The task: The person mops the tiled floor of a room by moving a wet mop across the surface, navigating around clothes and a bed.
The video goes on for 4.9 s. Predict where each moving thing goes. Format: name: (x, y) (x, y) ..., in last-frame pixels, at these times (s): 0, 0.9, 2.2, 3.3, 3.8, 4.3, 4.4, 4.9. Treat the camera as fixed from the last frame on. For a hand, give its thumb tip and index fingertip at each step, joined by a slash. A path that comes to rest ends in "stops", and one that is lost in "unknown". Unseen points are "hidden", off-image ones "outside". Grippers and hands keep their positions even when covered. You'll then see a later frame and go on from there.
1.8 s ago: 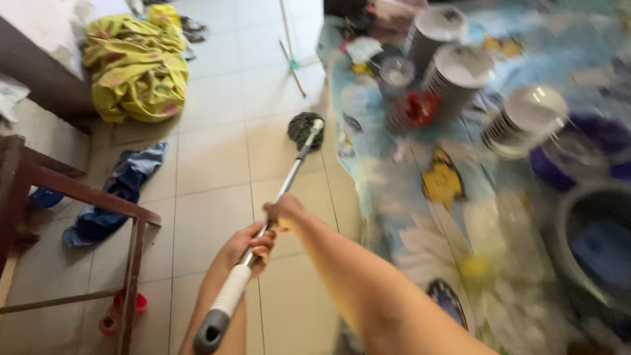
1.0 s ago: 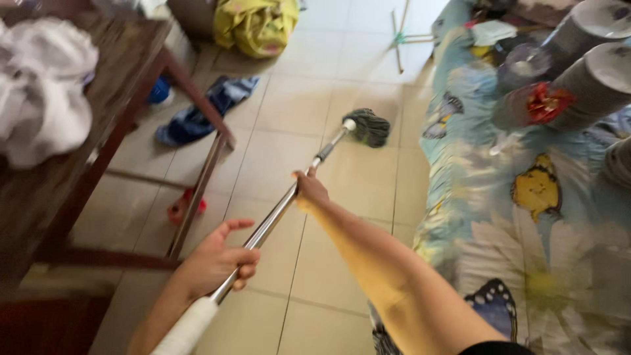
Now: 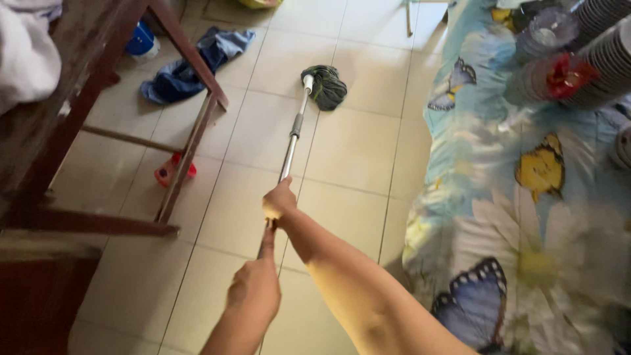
string mop with metal handle: (293, 141) (216, 239) (267, 107) (173, 332) (252, 165) (270, 170) (261, 201) (221, 310)
left hand: (265, 275)/(263, 224) outside (235, 211)/(225, 214) outside (203, 299)/(205, 281) (232, 259)/(249, 263) (218, 306)/(234, 310) outside
right hand: (273, 186)/(287, 183) (192, 298)/(219, 263) (271, 152)/(262, 145) outside (255, 201)/(247, 186) (270, 207)/(273, 192) (265, 233)/(272, 220) (214, 314)/(228, 314)

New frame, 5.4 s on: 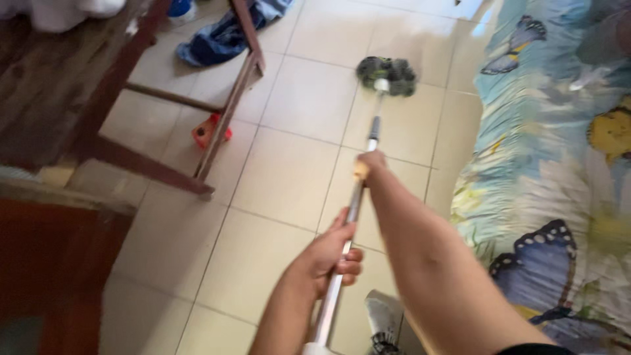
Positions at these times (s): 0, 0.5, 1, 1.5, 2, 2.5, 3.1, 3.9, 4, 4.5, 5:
string mop with metal handle: (373, 143) (372, 163) (220, 215) (268, 212) (301, 242) (286, 252) (315, 166) (439, 167) (439, 182) (316, 222) (249, 264)
left hand: (351, 226)/(346, 212) (317, 256)/(322, 246) (155, 332)/(154, 350) (293, 307)/(285, 302) (270, 304)/(255, 320) (251, 340)/outside (258, 259)/(257, 274) (418, 259)/(420, 249) (411, 267)/(414, 266) outside/(288, 354) outside
right hand: (359, 160)/(362, 161) (353, 175)/(356, 175) (225, 223)/(230, 216) (268, 242)/(271, 245) (284, 226)/(279, 234) (279, 244)/(278, 251) (286, 194)/(294, 195) (413, 178)/(413, 185) (413, 185)/(414, 192) (303, 227)/(308, 226) (244, 274)/(256, 263)

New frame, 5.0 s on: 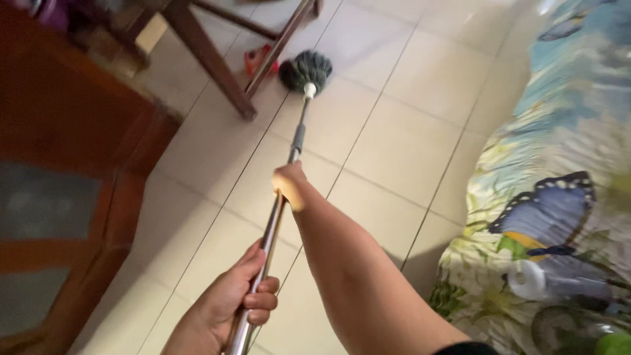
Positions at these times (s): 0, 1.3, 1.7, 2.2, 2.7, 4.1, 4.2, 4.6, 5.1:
string mop with metal handle: (295, 152) (302, 165) (279, 194) (432, 209) (397, 191) (442, 254) (454, 258) (337, 263) (141, 326)
left hand: (262, 253)/(274, 238) (266, 264)/(274, 258) (246, 322)/(254, 302) (396, 315)/(397, 291) (348, 284)/(354, 265) outside/(408, 347) outside/(419, 352) outside outside
right hand: (281, 176)/(292, 172) (289, 189)/(294, 186) (270, 215)/(275, 213) (394, 214)/(398, 215) (367, 202)/(371, 201) (419, 254)/(423, 250) (427, 259)/(431, 253) (327, 258)/(333, 248) (156, 320)/(168, 302)

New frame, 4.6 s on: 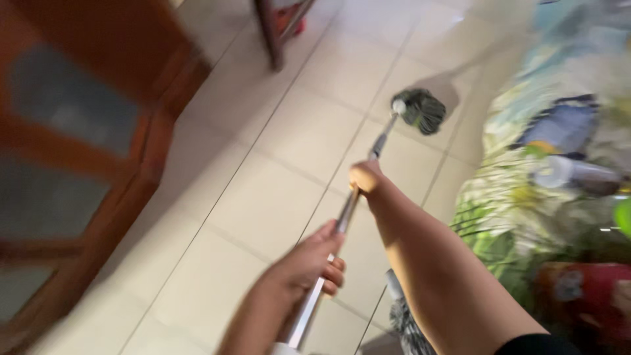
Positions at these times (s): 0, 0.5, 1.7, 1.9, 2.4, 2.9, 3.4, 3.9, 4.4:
string mop with metal handle: (374, 155) (197, 202) (432, 197) (359, 183) (238, 211) (384, 198) (394, 203) (221, 238) (262, 210)
left hand: (340, 234)/(341, 221) (164, 328)/(178, 308) (381, 271)/(384, 262) (293, 277)/(297, 257) outside/(195, 327) (377, 340)/(351, 292) (347, 307)/(354, 293) outside (254, 310)/(255, 311)
right hand: (353, 174)/(357, 167) (196, 219)/(206, 207) (389, 208)/(394, 209) (324, 196)/(329, 196) (212, 225)/(219, 227) (345, 208)/(349, 209) (352, 201)/(357, 200) (201, 239)/(212, 236) (250, 217)/(252, 217)

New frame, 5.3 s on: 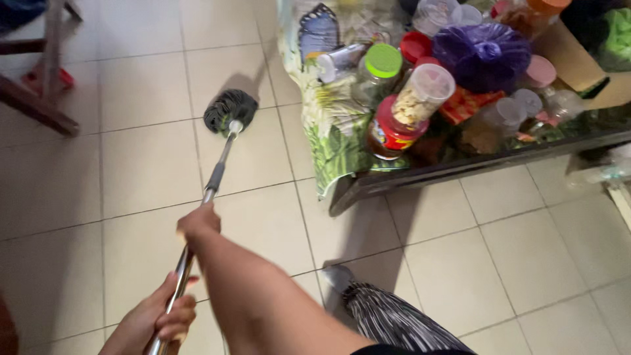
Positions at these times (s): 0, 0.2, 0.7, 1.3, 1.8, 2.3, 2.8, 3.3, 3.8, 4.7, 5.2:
string mop with metal handle: (210, 191) (144, 236) (77, 340) (266, 199) (231, 242) outside outside outside outside outside outside
left hand: (171, 275)/(196, 283) (110, 344)/(137, 348) outside (287, 274)/(279, 258) (264, 315)/(249, 304) outside outside outside outside outside outside
right hand: (186, 220)/(207, 209) (124, 273)/(148, 258) outside/(95, 350) (266, 220)/(265, 219) (232, 258)/(238, 260) outside outside outside outside outside (12, 339)/(6, 332)

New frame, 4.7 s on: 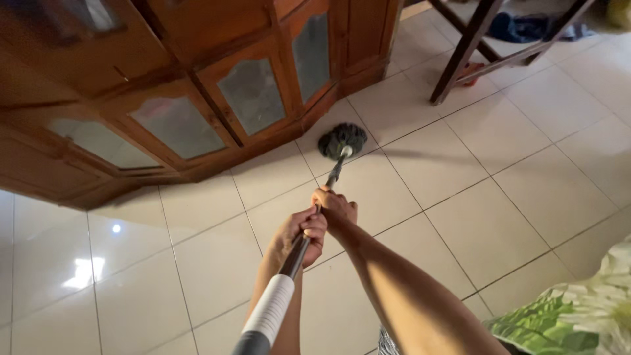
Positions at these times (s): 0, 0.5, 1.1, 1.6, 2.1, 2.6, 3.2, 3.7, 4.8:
string mop with metal handle: (330, 181) (360, 125) (361, 205) (364, 304) (360, 213) (353, 134) (359, 280) (350, 310) (383, 256)
left hand: (314, 205)/(314, 210) (347, 150)/(351, 150) (344, 254)/(350, 259) outside (363, 286)/(355, 268) (362, 200)/(353, 181) outside outside outside/(362, 338)
right hand: (313, 206)/(314, 206) (348, 154)/(351, 150) (349, 248)/(350, 241) (352, 328)/(351, 330) (338, 245)/(337, 252) (339, 169)/(342, 176) (334, 333)/(341, 342) outside/(330, 349) (363, 288)/(384, 270)

